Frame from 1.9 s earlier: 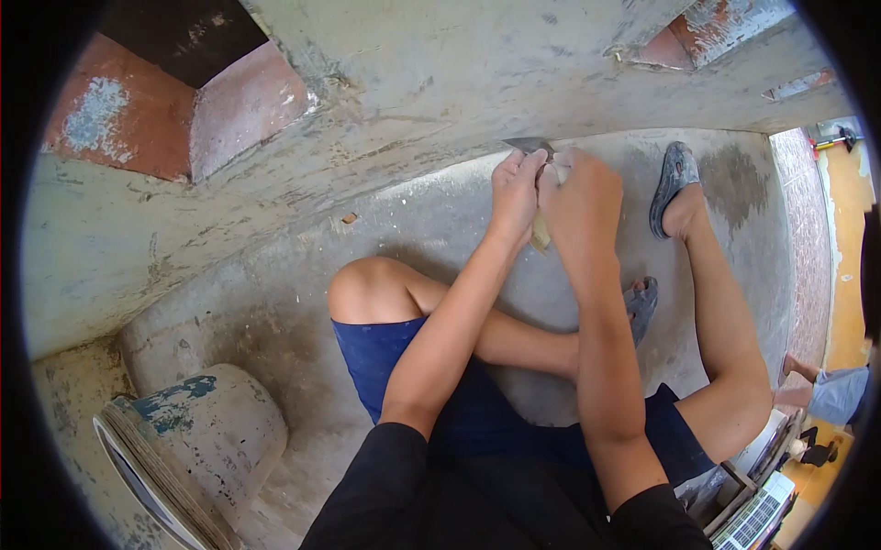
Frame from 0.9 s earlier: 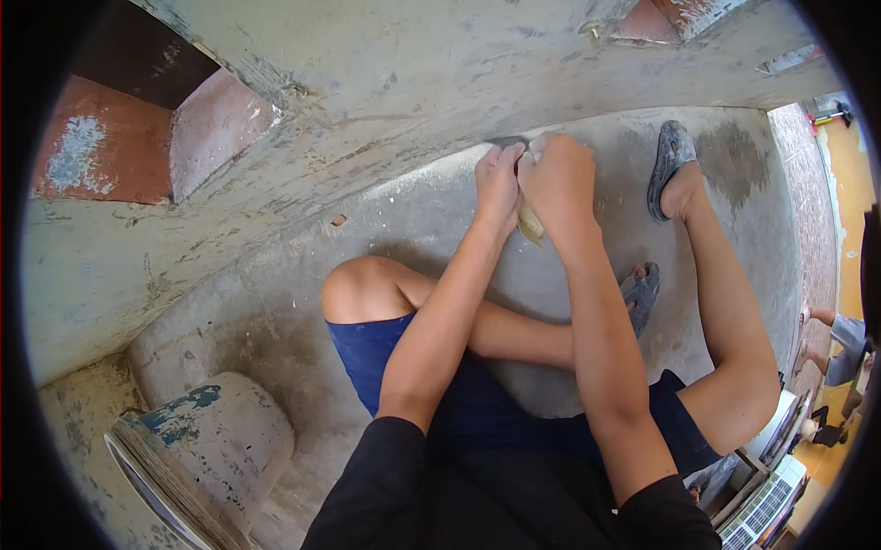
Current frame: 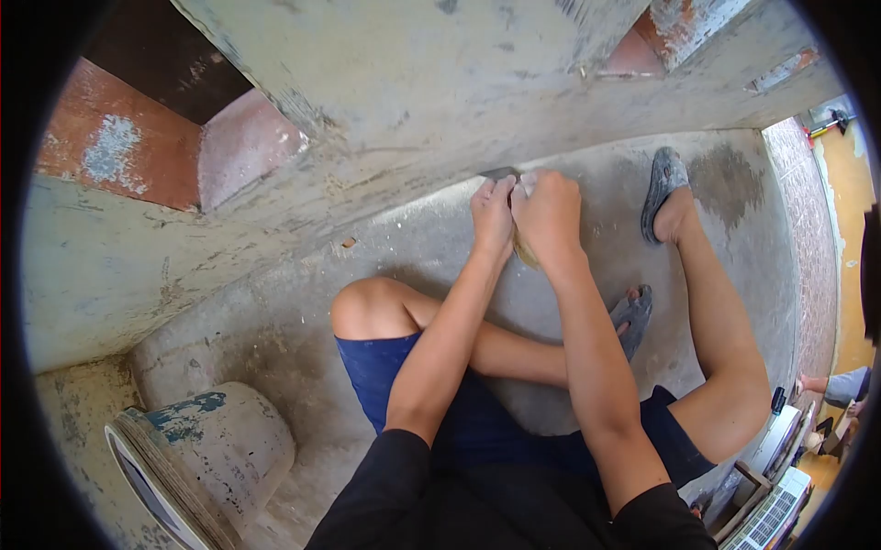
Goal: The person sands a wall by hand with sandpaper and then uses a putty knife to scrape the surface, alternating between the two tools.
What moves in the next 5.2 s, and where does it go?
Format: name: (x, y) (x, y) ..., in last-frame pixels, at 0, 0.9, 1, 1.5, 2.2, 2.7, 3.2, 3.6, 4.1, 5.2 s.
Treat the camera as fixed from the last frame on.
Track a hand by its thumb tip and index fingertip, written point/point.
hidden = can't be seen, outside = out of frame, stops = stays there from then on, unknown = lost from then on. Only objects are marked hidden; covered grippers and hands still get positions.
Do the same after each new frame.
metal putty knife: (507, 176) (503, 171) (498, 177) (495, 176) (479, 183) (484, 181) (497, 170) (501, 168) (493, 175) (490, 174)
left hand: (513, 177)/(512, 188) (507, 174)/(503, 188) (505, 180)/(504, 193) (492, 177)/(491, 189) (480, 182)/(480, 195) (490, 184)/(489, 197) (499, 171)/(497, 182) (502, 168)/(507, 177) (498, 176)/(491, 193) (490, 178)/(487, 191)
right hand: (525, 186)/(530, 194) (516, 187)/(524, 191) (512, 186)/(520, 193) (506, 189)/(511, 195) (488, 194)/(492, 199) (498, 193)/(502, 198) (512, 186)/(520, 191) (512, 187)/(522, 180) (503, 189)/(515, 187) (499, 197)/(509, 193)

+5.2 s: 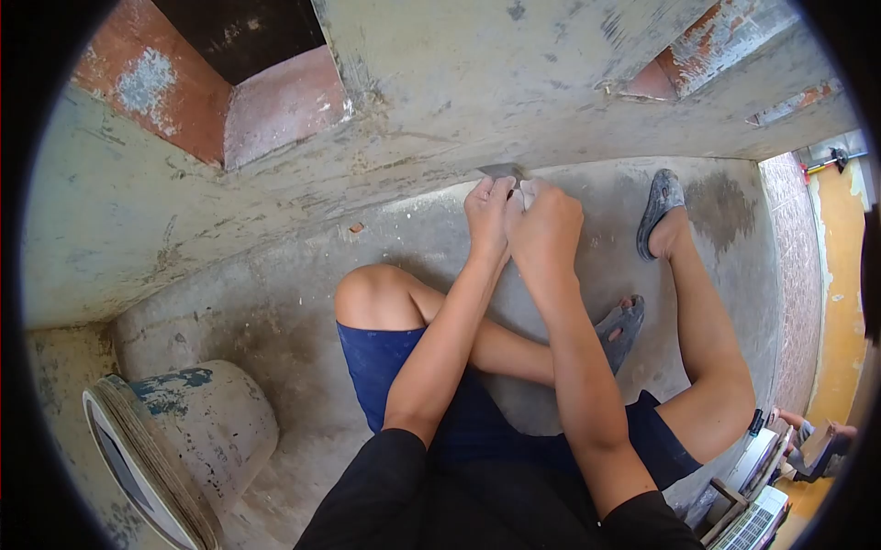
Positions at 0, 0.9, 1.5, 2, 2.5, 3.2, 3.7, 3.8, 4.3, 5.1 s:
metal putty knife: (509, 173) (493, 179) (487, 180) (492, 177) (488, 173) (488, 178) (487, 181) (483, 176) (482, 171) (475, 170)
left hand: (508, 178)/(504, 189) (496, 182)/(491, 197) (490, 184)/(487, 197) (494, 181)/(493, 193) (486, 178)/(487, 189) (489, 176)/(492, 186) (491, 184)/(486, 199) (482, 178)/(477, 193) (491, 174)/(490, 191) (480, 172)/(483, 183)
right hand: (518, 195)/(527, 192) (502, 193)/(509, 201) (495, 197)/(505, 202) (504, 194)/(513, 200) (495, 196)/(506, 195) (499, 194)/(507, 201) (494, 196)/(502, 201) (489, 199)/(498, 204) (497, 193)/(509, 193) (489, 194)/(501, 188)

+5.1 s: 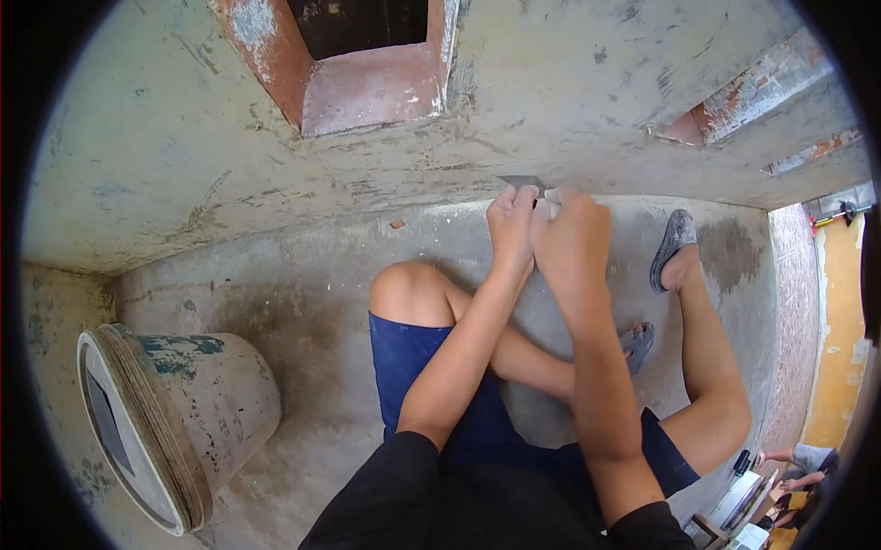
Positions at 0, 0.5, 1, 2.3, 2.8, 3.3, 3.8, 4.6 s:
metal putty knife: (530, 184) (530, 188) (526, 193) (519, 197) (517, 197) (515, 196) (514, 198) (507, 202)
left hand: (530, 188)/(533, 197) (529, 189)/(534, 200) (525, 199)/(525, 210) (514, 200)/(518, 210) (512, 201)/(518, 206) (509, 198)/(514, 209) (508, 199)/(513, 207) (508, 206)/(514, 215)
right hand: (545, 205)/(553, 202) (541, 206)/(547, 211) (533, 212)/(540, 219) (520, 211)/(527, 221) (521, 214)/(528, 217) (521, 214)/(527, 219) (520, 210)/(526, 218) (521, 224)/(525, 227)

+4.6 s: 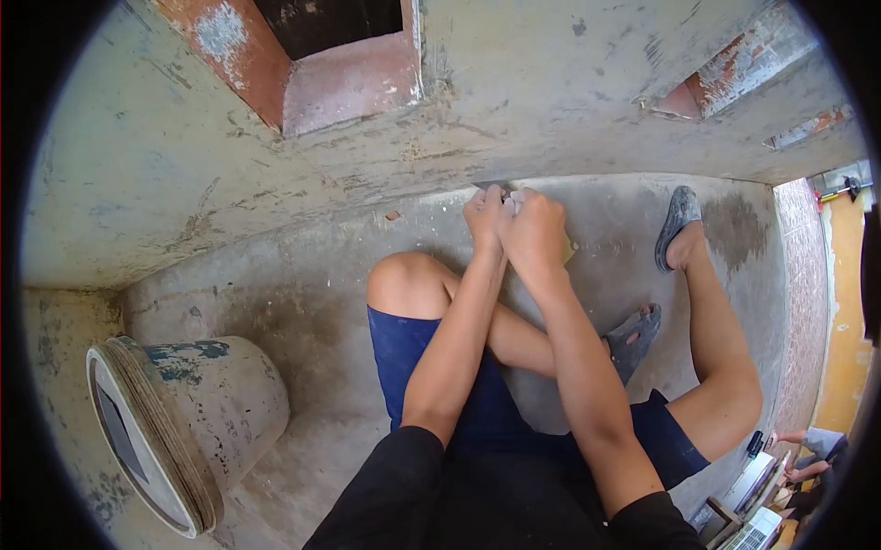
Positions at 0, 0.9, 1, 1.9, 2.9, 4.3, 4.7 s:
metal putty knife: (500, 187) (496, 181) (496, 183) (480, 190) (481, 183) (509, 173) (511, 169)
left hand: (502, 190)/(509, 200) (495, 184)/(502, 193) (497, 185)/(504, 194) (482, 192)/(489, 206) (477, 184)/(484, 192) (515, 178)/(514, 191) (510, 173)/(514, 185)
right hand: (515, 208)/(519, 211) (505, 197)/(514, 199) (509, 199)/(515, 204) (486, 202)/(495, 210) (484, 193)/(488, 199) (525, 187)/(530, 188) (520, 186)/(526, 188)

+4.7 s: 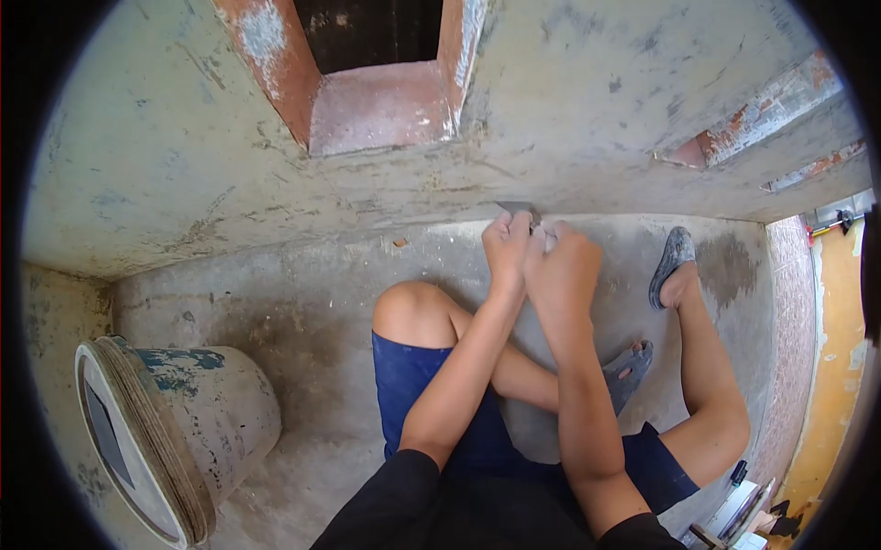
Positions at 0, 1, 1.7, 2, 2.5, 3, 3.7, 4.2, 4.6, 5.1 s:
right hand: (536, 228)/(540, 229) (532, 235)/(538, 236) (530, 222)/(534, 225) (561, 230)/(567, 228) (549, 222)/(555, 223) (544, 226)/(548, 226) (537, 232)/(540, 236) (537, 225)/(538, 232) (528, 227)/(532, 230) (531, 230)/(535, 235)

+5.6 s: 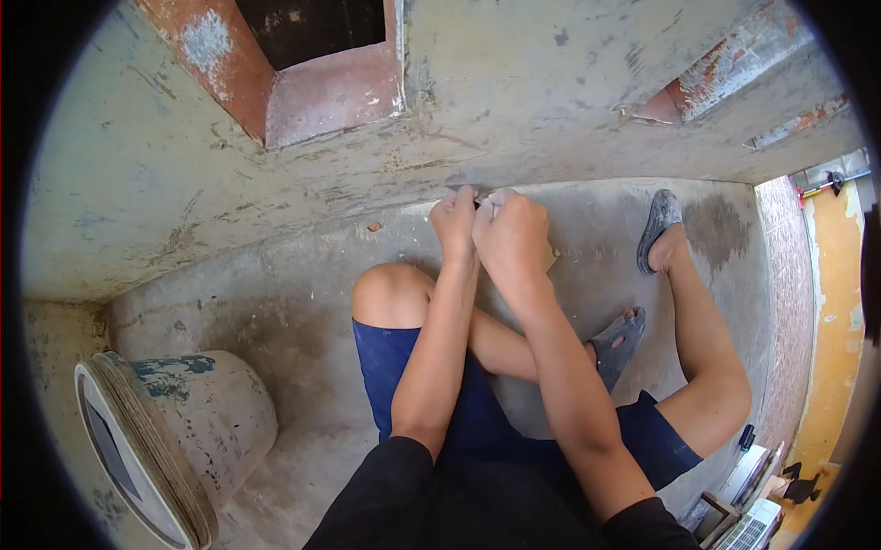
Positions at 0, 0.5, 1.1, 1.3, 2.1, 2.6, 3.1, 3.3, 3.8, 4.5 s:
metal putty knife: (472, 188) (481, 181) (475, 186) (468, 186) (460, 192) (454, 192) (454, 188) (454, 188) (454, 185) (444, 195)
left hand: (469, 188)/(476, 203) (475, 186)/(481, 200) (468, 189)/(477, 202) (461, 185)/(472, 201) (458, 192)/(470, 204) (451, 192)/(461, 205) (449, 188)/(460, 195) (458, 193)/(466, 211) (450, 184)/(458, 201) (441, 195)/(451, 211)
right hand: (494, 209)/(499, 214) (493, 200)/(496, 200) (493, 209)/(498, 210) (487, 203)/(491, 206) (472, 208)/(478, 209) (464, 211)/(470, 213) (469, 205)/(475, 203) (478, 202)/(481, 201) (476, 202)/(479, 202) (461, 210)/(466, 215)

